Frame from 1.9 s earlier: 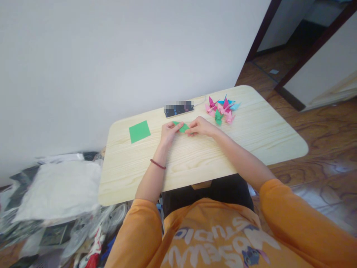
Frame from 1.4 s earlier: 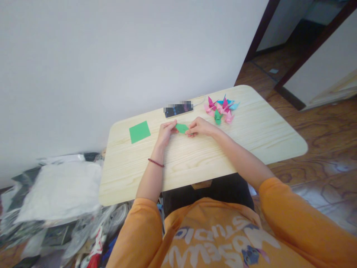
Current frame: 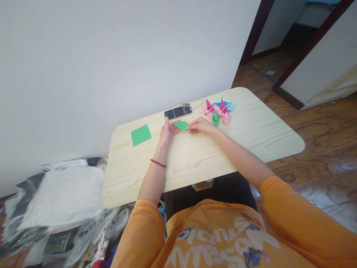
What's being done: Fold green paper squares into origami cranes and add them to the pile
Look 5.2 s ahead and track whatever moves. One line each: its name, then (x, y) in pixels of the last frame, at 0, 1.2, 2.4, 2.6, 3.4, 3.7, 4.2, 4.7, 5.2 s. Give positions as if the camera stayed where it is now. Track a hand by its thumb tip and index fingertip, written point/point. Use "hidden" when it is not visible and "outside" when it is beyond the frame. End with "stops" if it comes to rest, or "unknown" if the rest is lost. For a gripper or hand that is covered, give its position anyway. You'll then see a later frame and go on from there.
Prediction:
left hand: (173, 116)/(180, 122) (187, 124)/(183, 120) (181, 121)/(180, 121) (183, 122)/(180, 121) (180, 122)/(179, 121) (184, 123)/(179, 119) stops
right hand: (184, 129)/(188, 131) (187, 120)/(184, 122) (184, 120)/(185, 120) (183, 121)/(186, 123) (183, 122)/(189, 122) (183, 121)/(188, 122) (184, 122)/(182, 119) (184, 122)/(183, 122) (187, 122)/(184, 124)

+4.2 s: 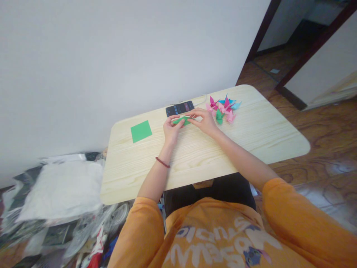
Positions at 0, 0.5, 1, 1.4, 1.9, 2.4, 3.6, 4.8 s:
right hand: (186, 120)/(184, 116) (186, 119)/(184, 119) (189, 119)/(186, 121) (188, 120)/(186, 122) (188, 118)/(188, 118) (187, 119)/(189, 119) (187, 121)/(190, 121) (186, 121)/(191, 118)

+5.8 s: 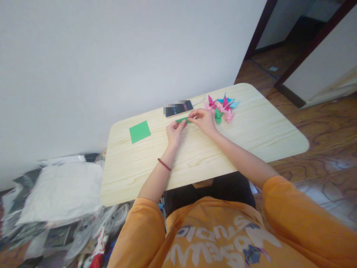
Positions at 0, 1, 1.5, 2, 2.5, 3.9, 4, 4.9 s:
left hand: (186, 120)/(185, 120) (186, 119)/(185, 123) (184, 118)/(185, 121) (183, 118)/(182, 120) (183, 119)/(181, 118) stops

